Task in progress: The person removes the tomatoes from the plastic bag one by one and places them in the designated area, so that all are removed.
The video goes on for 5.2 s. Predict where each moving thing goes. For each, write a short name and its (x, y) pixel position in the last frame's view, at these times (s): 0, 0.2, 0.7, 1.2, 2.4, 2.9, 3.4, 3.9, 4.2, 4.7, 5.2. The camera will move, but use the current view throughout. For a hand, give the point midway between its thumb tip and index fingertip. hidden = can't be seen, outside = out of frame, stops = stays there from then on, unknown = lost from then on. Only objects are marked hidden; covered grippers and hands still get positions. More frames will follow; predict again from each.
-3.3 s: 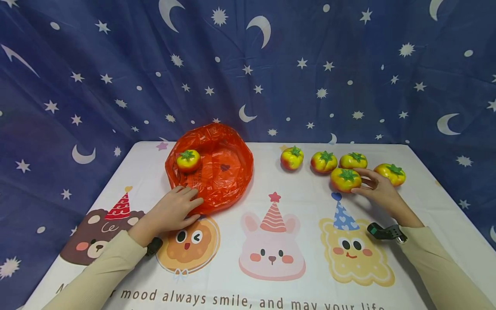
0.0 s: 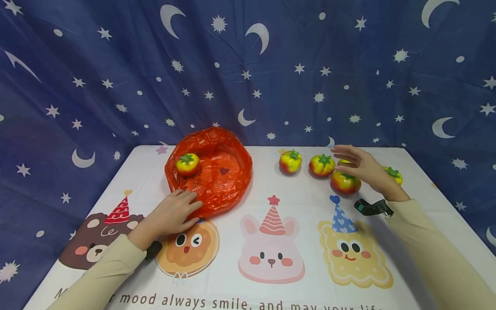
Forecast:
right hand: (333, 157) (319, 155) (290, 150) (261, 147) unknown

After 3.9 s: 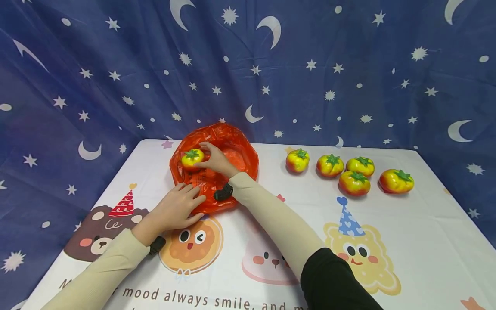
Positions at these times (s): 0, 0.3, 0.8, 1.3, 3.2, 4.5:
yellow-red tomato: (193, 159) (193, 159) (193, 159) (193, 159) hidden (250, 172)

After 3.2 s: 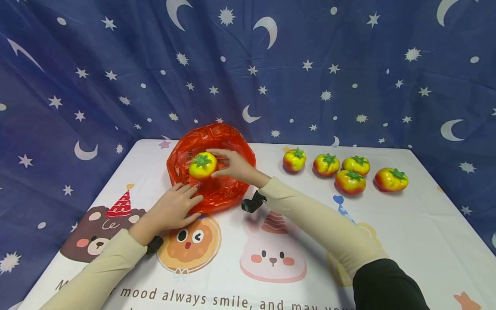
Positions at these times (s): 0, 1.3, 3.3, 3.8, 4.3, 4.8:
yellow-red tomato: hidden (247, 172) (298, 181) stops

